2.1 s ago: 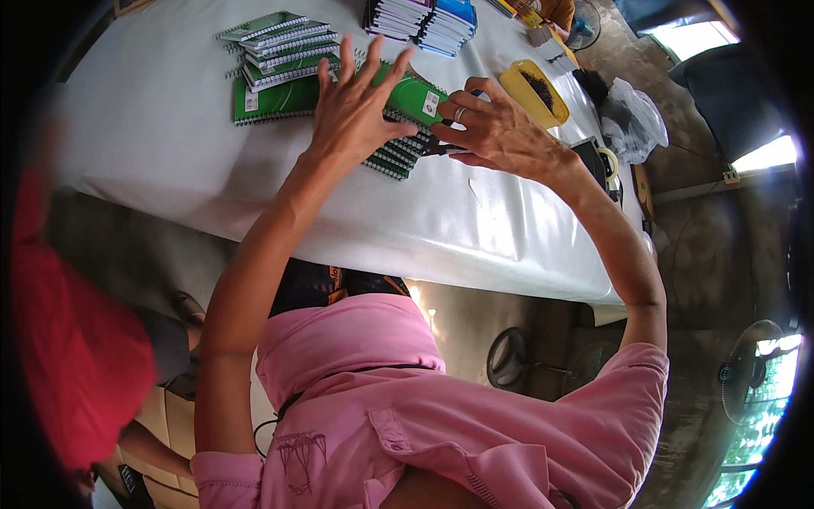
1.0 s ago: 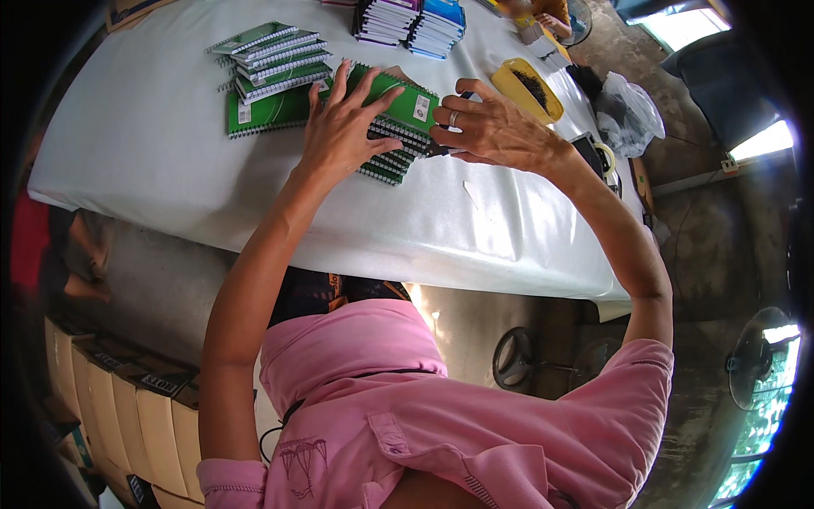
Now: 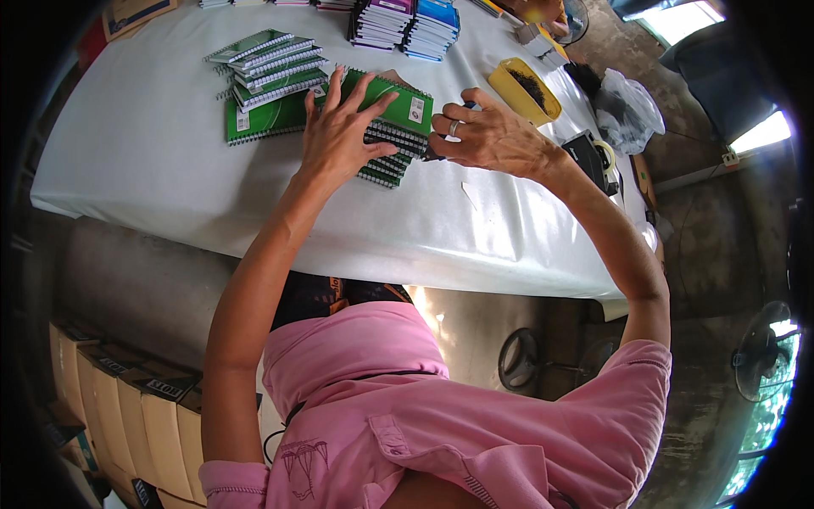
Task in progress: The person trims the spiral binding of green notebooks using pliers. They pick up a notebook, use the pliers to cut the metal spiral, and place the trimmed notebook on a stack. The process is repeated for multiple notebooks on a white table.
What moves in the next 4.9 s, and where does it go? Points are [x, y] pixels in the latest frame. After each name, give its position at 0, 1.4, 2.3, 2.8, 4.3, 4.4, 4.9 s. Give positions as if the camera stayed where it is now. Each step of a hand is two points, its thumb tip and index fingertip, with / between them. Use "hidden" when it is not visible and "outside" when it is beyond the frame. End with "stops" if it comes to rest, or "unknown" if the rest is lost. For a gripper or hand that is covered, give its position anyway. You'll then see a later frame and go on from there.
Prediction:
blue-handled cutting pliers: [445, 148] [456, 133] [498, 197] [498, 197] [483, 194] [484, 188] [479, 213]
stack of green spiral notebooks: [383, 125] [384, 124] [388, 132] [369, 154] [360, 159] [354, 155] [355, 146]
left hand: [389, 148]/[394, 97] [393, 137]/[391, 97] [391, 147]/[385, 101] [341, 167]/[318, 174] [407, 151]/[411, 104] [385, 177]/[401, 129] [371, 185]/[389, 160]
right hand: [457, 150]/[443, 139] [461, 140]/[453, 128] [482, 180]/[483, 162] [391, 100]/[367, 123] [472, 197]/[487, 175] [474, 199]/[484, 183] [465, 223]/[479, 201]

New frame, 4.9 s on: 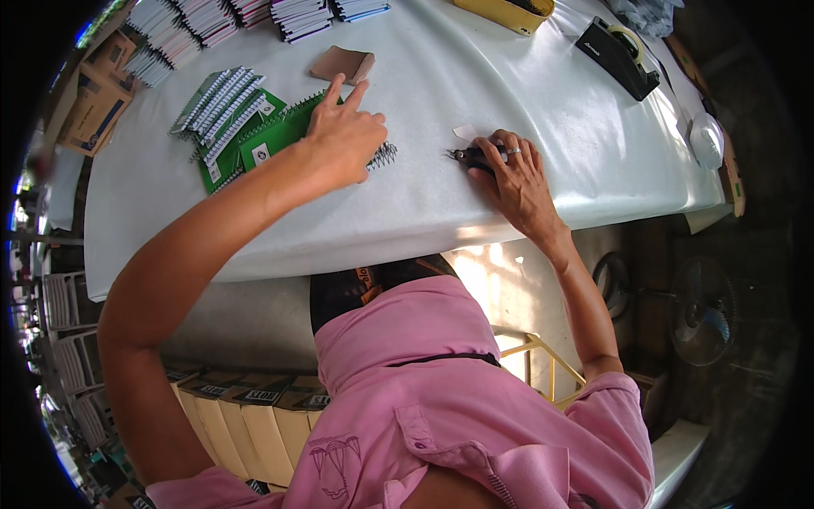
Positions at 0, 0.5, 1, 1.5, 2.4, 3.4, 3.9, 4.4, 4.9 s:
blue-handled cutting pliers: [478, 158] [472, 163] [367, 181] [359, 163] [358, 160] [364, 179] [365, 185] [374, 184] [382, 181]
stack of green spiral notebooks: [315, 144] [312, 150] [308, 150] [298, 146] [296, 148] [300, 149] [300, 149] [297, 141] [293, 138]
left hand: [350, 173]/[362, 138] [341, 158]/[343, 130] [363, 134]/[413, 104] [351, 113]/[404, 89] [348, 114]/[402, 93] [357, 126]/[415, 107] [359, 133]/[417, 115] [364, 130]/[426, 116] [370, 144]/[431, 122]
right hand: [473, 172]/[480, 141] [450, 173]/[456, 171] [394, 141]/[337, 202] [384, 128]/[330, 185] [385, 133]/[341, 186] [392, 142]/[336, 190] [387, 150]/[338, 199] [395, 154]/[345, 196] [390, 160]/[366, 193]

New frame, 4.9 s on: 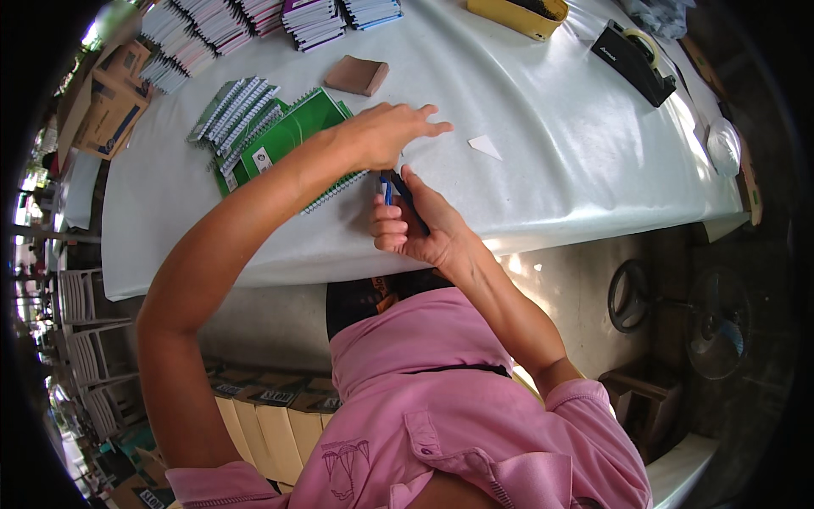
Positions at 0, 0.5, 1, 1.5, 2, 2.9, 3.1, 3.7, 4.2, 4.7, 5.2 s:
blue-handled cutting pliers: [396, 192] [536, 131] [548, 130] [548, 130] [548, 130] [548, 130] [542, 123] [510, 160] [478, 138] [439, 120] [387, 90]
left hand: [384, 154]/[445, 131] [453, 76]/[511, 46] outside [301, 32]/outside [264, 190]/[266, 177] [298, 110]/[283, 67] [327, 169]/[314, 113] [310, 150]/[313, 115] [317, 143]/[316, 113] [325, 142]/[320, 120] [329, 140]/[324, 115]
right hand: [404, 171]/[379, 205] [515, 140]/[545, 130] [660, 130]/[692, 89] [757, 209]/[782, 194] [386, 141]/[387, 129] [453, 95]/[465, 75] [528, 128]/[541, 99] [483, 138]/[488, 126] [490, 159]/[484, 126] [452, 135]/[450, 106] [407, 93]/[377, 70]

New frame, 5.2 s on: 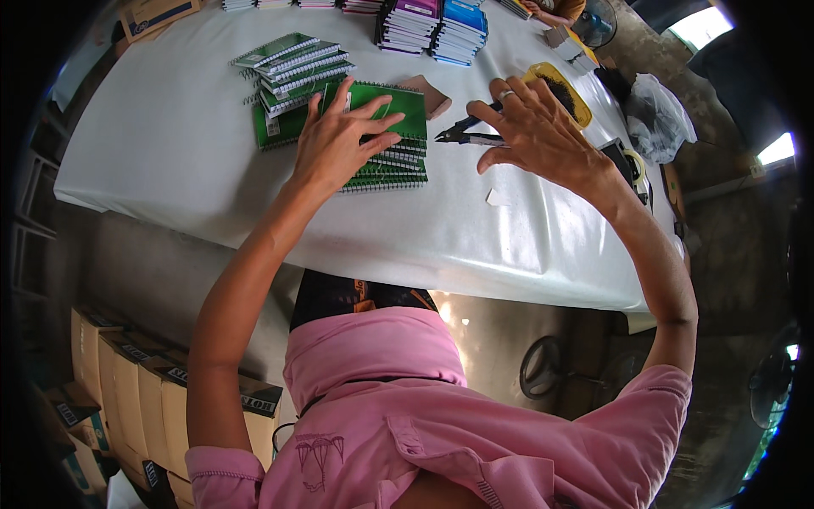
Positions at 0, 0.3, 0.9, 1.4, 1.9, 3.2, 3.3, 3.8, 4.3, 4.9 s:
blue-handled cutting pliers: [472, 131] [448, 129] [449, 134] [440, 146] [443, 148] [446, 161] [447, 162] [447, 169] [440, 183] [504, 198]
left hand: [392, 142]/[396, 119] [391, 143]/[394, 123] [391, 151]/[395, 118] [388, 153]/[393, 114] [386, 161]/[399, 113] unknown
right hand: [484, 141]/[477, 113] [464, 136]/[439, 120] [458, 146]/[442, 127] [459, 155]/[459, 134] [459, 146]/[447, 135] [460, 154]/[439, 152] [457, 157]/[446, 155] [463, 164]/[441, 161] [456, 186]/[460, 182] [512, 276]/[486, 240]

